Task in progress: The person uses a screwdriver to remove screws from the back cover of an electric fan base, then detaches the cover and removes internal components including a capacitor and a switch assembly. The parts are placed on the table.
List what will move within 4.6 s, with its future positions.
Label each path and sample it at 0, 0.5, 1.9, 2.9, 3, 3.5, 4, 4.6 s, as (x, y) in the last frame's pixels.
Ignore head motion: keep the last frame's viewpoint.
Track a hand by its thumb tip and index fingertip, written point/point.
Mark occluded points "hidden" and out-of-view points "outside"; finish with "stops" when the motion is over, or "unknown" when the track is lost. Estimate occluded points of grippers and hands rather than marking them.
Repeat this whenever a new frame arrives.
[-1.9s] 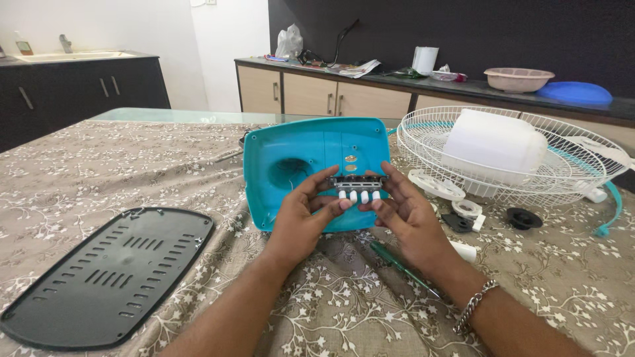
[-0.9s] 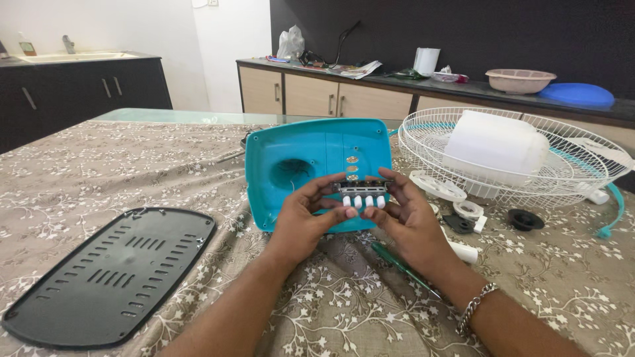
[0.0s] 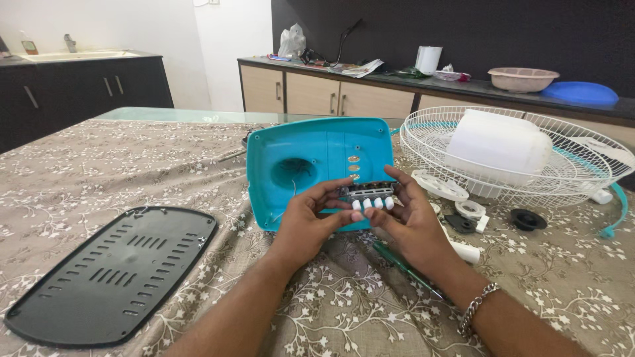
left hand: (355, 217)/(353, 183) (356, 217)/(352, 184) (350, 205)/(344, 178) (349, 210)/(344, 178) (352, 217)/(342, 176) (350, 209)/(349, 176) (347, 206)/(340, 171) (348, 202)/(345, 184)
right hand: (372, 214)/(385, 171) (372, 209)/(387, 168) (374, 211)/(383, 173) (377, 206)/(374, 178) (378, 201)/(378, 179) (382, 200)/(385, 166) (372, 209)/(378, 184) (358, 233)/(379, 191)

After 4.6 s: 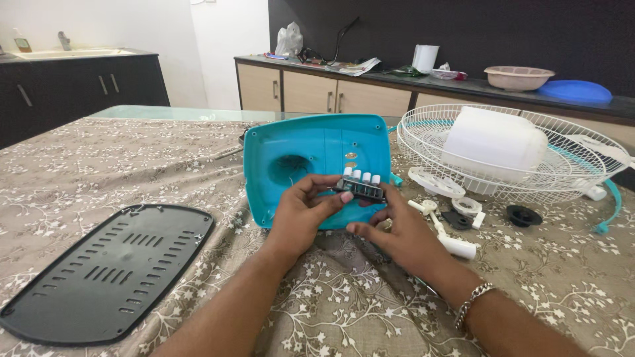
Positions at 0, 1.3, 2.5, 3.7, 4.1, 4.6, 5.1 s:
switch assembly with four white buttons: (361, 185) (332, 189) (316, 174) (325, 179) (328, 181) (333, 185) (335, 188)
green-handled screwdriver: hidden (387, 239) (383, 174) (375, 176) (367, 177) (356, 183) (357, 187)
left hand: (344, 198)/(342, 181) (322, 171)/(344, 174) (303, 168)/(307, 160) (312, 175)/(317, 163) (315, 177)/(322, 164) (322, 181)/(325, 170) (327, 182)/(334, 170)
right hand: (355, 229)/(376, 188) (373, 217)/(372, 208) (388, 173)/(398, 160) (372, 182)/(387, 165) (364, 186)/(378, 162) (353, 194)/(353, 151) (344, 198)/(351, 174)

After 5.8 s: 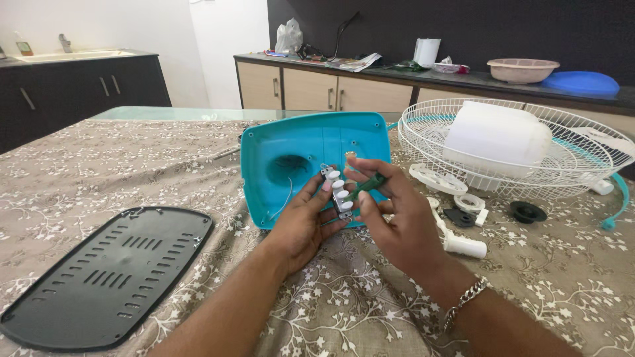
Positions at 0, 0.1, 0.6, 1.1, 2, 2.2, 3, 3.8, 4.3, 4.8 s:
switch assembly with four white buttons: (337, 191) (337, 191) (337, 195) (342, 197) (345, 197) (347, 198) (348, 200) stops
green-handled screwdriver: (361, 188) (363, 189) (393, 162) (371, 179) (365, 180) (367, 178) (367, 178) (382, 174) (370, 181) (369, 184)
left hand: (326, 185)/(336, 173) (328, 184)/(338, 172) (326, 187)/(338, 172) (333, 188)/(345, 176) (335, 190)/(343, 176) (335, 190)/(344, 176) (338, 191)/(346, 177) (335, 192)/(346, 182) stops
right hand: (359, 199)/(358, 163) (348, 206)/(364, 164) (398, 166)/(414, 145) (370, 184)/(384, 163) (360, 186)/(365, 163) (369, 189)/(372, 160) (369, 189)/(372, 158) (389, 174)/(390, 158) (371, 189)/(375, 166) (361, 192)/(368, 167)

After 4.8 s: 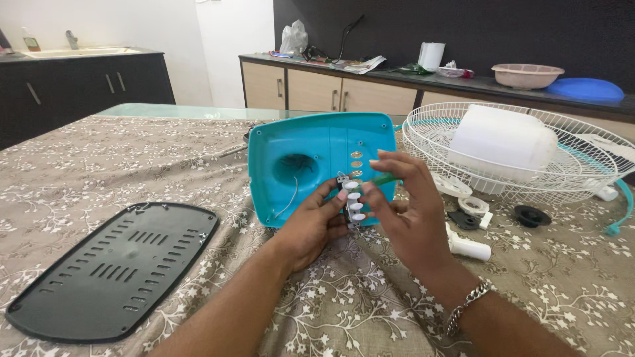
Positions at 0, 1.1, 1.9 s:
switch assembly with four white buttons: (352, 201) (339, 185) (342, 188)
left hand: (342, 191)/(353, 182) (329, 179)/(332, 165) (333, 182)/(337, 169)
right hand: (367, 190)/(375, 166) (386, 179)/(390, 157) (358, 196)/(369, 179)

